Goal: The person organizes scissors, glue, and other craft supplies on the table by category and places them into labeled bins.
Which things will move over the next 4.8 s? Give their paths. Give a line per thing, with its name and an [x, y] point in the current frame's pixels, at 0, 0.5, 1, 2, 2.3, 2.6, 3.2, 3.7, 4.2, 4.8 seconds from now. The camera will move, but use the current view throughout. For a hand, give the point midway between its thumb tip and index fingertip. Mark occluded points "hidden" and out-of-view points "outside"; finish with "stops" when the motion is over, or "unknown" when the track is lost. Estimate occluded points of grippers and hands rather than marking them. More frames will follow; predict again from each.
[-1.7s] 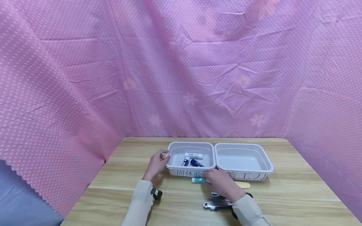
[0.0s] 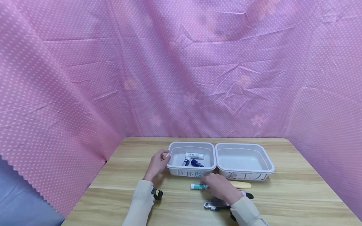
green and white glue stick: [200, 186] [199, 186] [199, 184] [197, 174] [199, 170] [200, 169] [204, 167] [205, 164] stops
right hand: [201, 187] [200, 186] [200, 184] [199, 175] [200, 173] [202, 172] [205, 170] [207, 167] stops

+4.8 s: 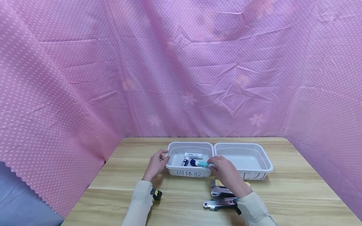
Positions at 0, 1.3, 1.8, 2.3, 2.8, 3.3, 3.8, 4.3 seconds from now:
right hand: [206, 166] [206, 166] [207, 165] [212, 174] [220, 193] [225, 200] [227, 203] [227, 205]

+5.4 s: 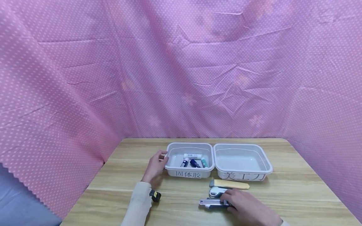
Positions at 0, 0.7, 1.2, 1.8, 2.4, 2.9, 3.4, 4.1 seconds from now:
silver and black utility knife bunch: [221, 203] [221, 193] [221, 185] [224, 171] [229, 162] [235, 158] [237, 159] [237, 163]
right hand: [221, 206] [222, 195] [222, 186] [224, 173] [228, 164] [235, 161] [238, 162] [238, 164]

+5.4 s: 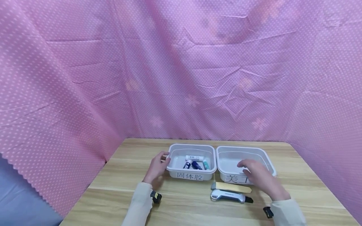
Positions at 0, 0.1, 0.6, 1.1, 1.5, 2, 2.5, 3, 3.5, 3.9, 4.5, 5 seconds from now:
white and black utility knife: [231, 196] [231, 196] [231, 196] [231, 196] [231, 196] [231, 196] [231, 196] [231, 197] [230, 197] [230, 196] [231, 191] [231, 186]
right hand: [237, 169] [236, 170] [230, 178] [228, 187] [229, 192] [228, 197] [229, 199] [229, 199] [228, 199] [229, 197] [230, 193] [228, 188]

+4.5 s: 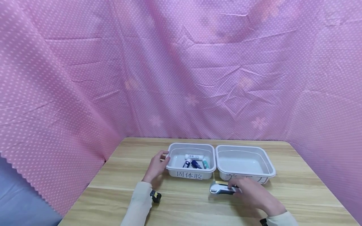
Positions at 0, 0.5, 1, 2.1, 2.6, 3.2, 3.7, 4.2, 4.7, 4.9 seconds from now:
white and black utility knife: [230, 190] [230, 185] [229, 175] [236, 162] [238, 162] [239, 165] [238, 166] [240, 172] stops
right hand: [229, 192] [228, 187] [228, 176] [234, 164] [236, 164] [238, 166] [238, 167] [236, 164] stops

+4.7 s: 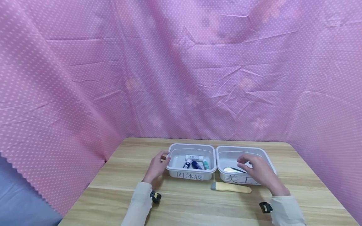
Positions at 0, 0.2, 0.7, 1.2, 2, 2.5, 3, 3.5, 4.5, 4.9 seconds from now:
right hand: [235, 164] [235, 165] [231, 172] [228, 180] [228, 186] [229, 190] [229, 191] [229, 192] [231, 196] [230, 195]

